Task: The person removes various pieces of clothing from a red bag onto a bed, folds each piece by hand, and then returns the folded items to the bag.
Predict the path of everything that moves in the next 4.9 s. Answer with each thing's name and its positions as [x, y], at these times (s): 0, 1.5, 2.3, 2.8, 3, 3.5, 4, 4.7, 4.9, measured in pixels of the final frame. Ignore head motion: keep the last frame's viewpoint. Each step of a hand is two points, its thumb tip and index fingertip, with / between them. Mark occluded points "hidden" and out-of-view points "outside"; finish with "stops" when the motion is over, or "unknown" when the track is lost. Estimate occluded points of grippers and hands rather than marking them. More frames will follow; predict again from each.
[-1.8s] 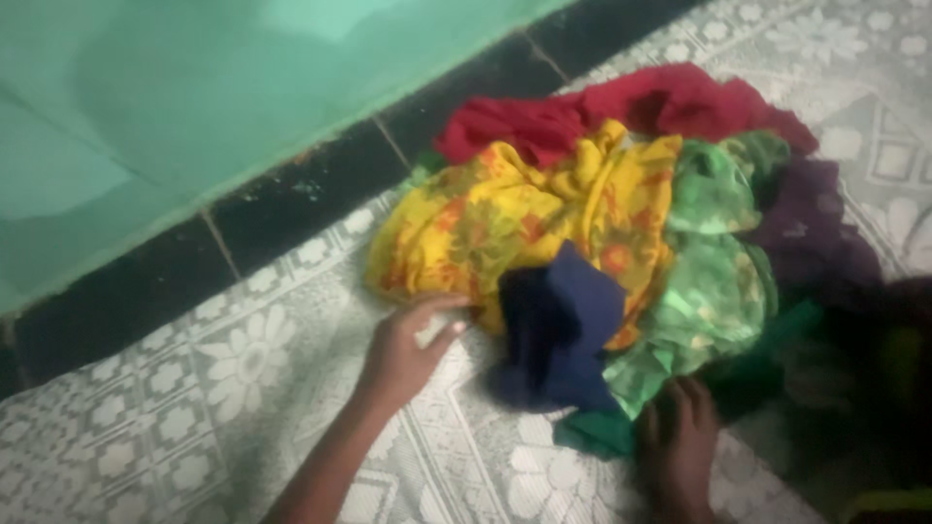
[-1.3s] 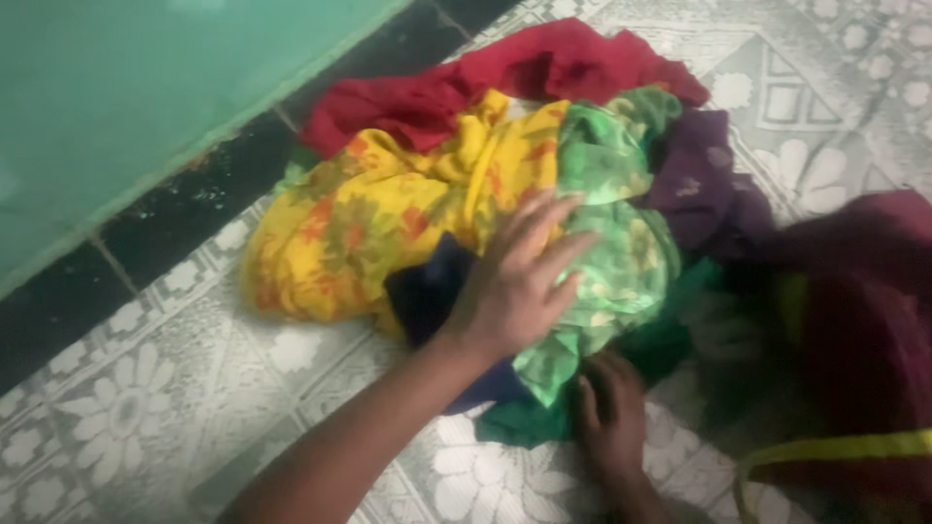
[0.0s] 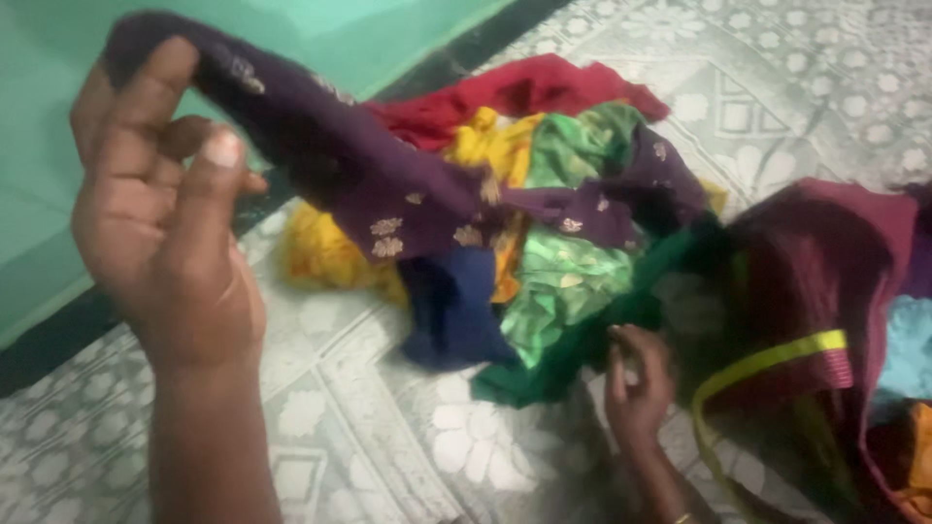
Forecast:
purple blouse with gold flower motifs: [437, 196] [453, 207] [436, 244] [446, 249] [438, 275] [429, 244] [488, 208] [494, 276] [497, 276]
left hand: [241, 147]/[193, 74] [418, 286]/[398, 254] [266, 290]/[267, 254] [257, 290]/[260, 263] [216, 287]/[213, 250] [116, 189]/[146, 175] [254, 194]/[260, 183] [353, 290]/[338, 272] [357, 285]/[358, 281]
right hand: [616, 349]/[619, 331] [581, 439]/[582, 415] [616, 338]/[617, 324] [622, 253]/[627, 254] [683, 225]/[682, 239] [786, 216]/[796, 148] [759, 240]/[762, 227] [597, 342]/[603, 326] [601, 348]/[605, 342]

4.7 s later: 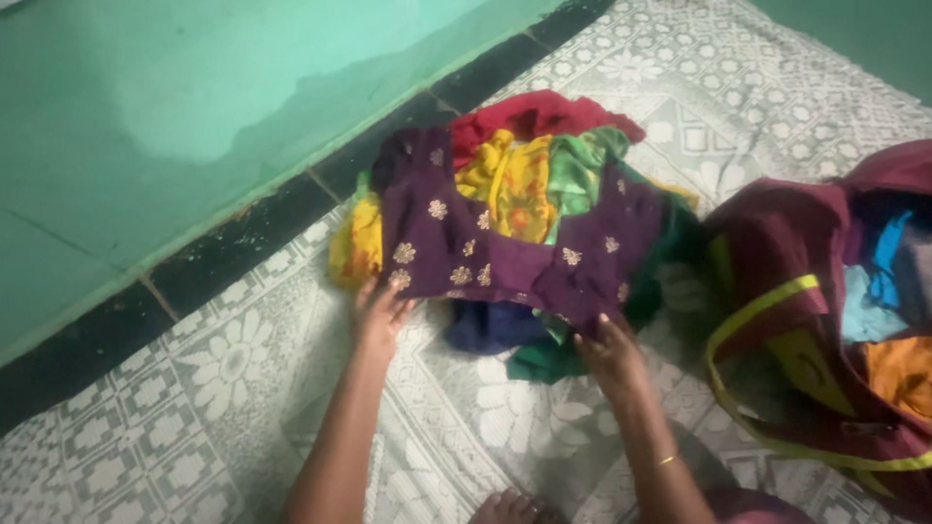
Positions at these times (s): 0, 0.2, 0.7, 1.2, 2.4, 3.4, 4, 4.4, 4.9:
purple blouse with gold flower motifs: [517, 266] [518, 268] [517, 282] [507, 315] [503, 368] [496, 348] [502, 358] stops
left hand: [394, 284]/[376, 271] [394, 282]/[391, 281] [391, 290]/[391, 292] [380, 330]/[376, 330] [378, 356]/[371, 341] [470, 326]/[450, 279] [407, 343]/[382, 307] [371, 335]/[348, 306] [355, 258]/[336, 231]
right hand: [608, 320]/[610, 308] [610, 328]/[612, 324] [618, 338]/[616, 341] [619, 363]/[612, 357] [621, 399]/[633, 389] [540, 318]/[564, 290] [583, 372]/[608, 341] [584, 370]/[612, 338] [626, 278]/[636, 266]

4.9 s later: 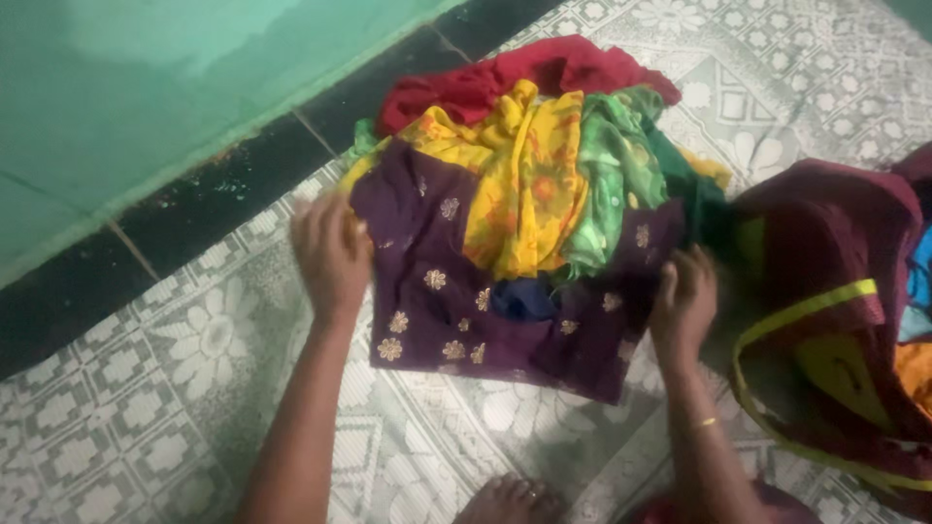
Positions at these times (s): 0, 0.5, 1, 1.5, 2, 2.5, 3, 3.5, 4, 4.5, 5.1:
purple blouse with gold flower motifs: [510, 342] [527, 333] [528, 329] [590, 360] [567, 397] [571, 424] [565, 412] [564, 353] [610, 342] [616, 334] [637, 330]
left hand: [363, 223]/[343, 191] [484, 173]/[489, 150] [484, 180]/[477, 170] [557, 220]/[538, 223] [640, 343]/[634, 334] [671, 349]/[663, 328] [655, 331]/[665, 310] [623, 325]/[629, 303] [558, 331]/[561, 302] [578, 346]/[564, 308] [561, 344]/[537, 338]
right hand: [669, 265]/[681, 251] [657, 223]/[657, 211] [688, 278]/[686, 275] [737, 340]/[733, 351] [639, 351]/[627, 354] [665, 361]/[641, 351] [662, 356]/[653, 332] [624, 332]/[638, 307] [684, 335]/[708, 299] [695, 349]/[705, 315] [721, 301]/[723, 274]

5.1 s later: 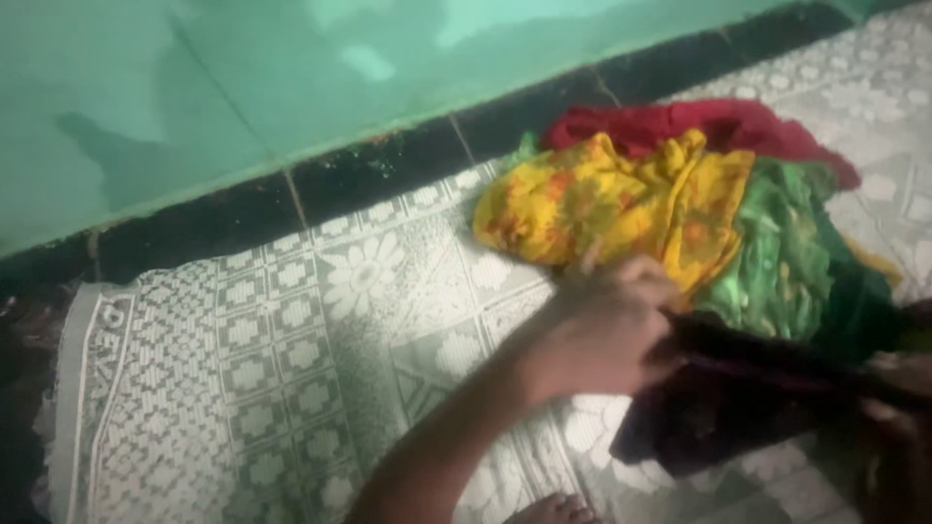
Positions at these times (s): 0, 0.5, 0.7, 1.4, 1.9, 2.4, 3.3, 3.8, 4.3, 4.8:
purple blouse with gold flower motifs: [743, 390] [708, 358] [718, 360] [824, 137] [723, 298] [721, 283] outside [855, 326] [653, 263] [666, 257]
left hand: [677, 370]/[652, 361] [653, 317]/[662, 295] [647, 312]/[647, 298] [766, 49]/[753, 45] [678, 399]/[686, 393] [691, 404]/[701, 379] [677, 319]/[664, 287] [630, 292]/[630, 264] [604, 259]/[559, 209] [580, 304]/[586, 263]
right hand: [851, 370]/[857, 344] [851, 390]/[875, 368] [865, 389]/[891, 367] [881, 337]/[863, 324] [757, 419]/[762, 391] [721, 386]/[722, 361] outside outside [794, 230]/[808, 213] [595, 260]/[625, 219]

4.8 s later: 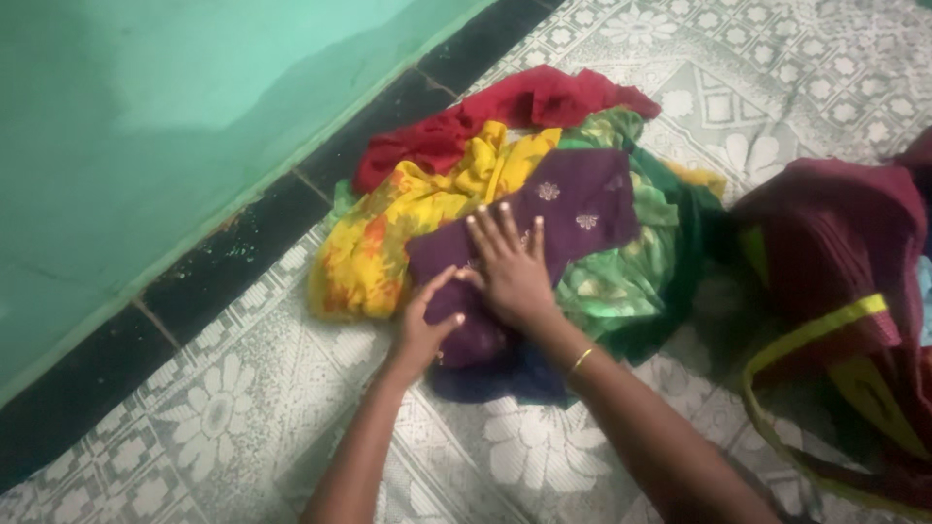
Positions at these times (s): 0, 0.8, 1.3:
purple blouse with gold flower motifs: [527, 240] [524, 270] [506, 309]
left hand: [462, 319]/[453, 273] [481, 336]/[455, 267] [492, 389]/[448, 310]
right hand: [459, 270]/[474, 215] [561, 320]/[603, 259] [516, 357]/[520, 319]

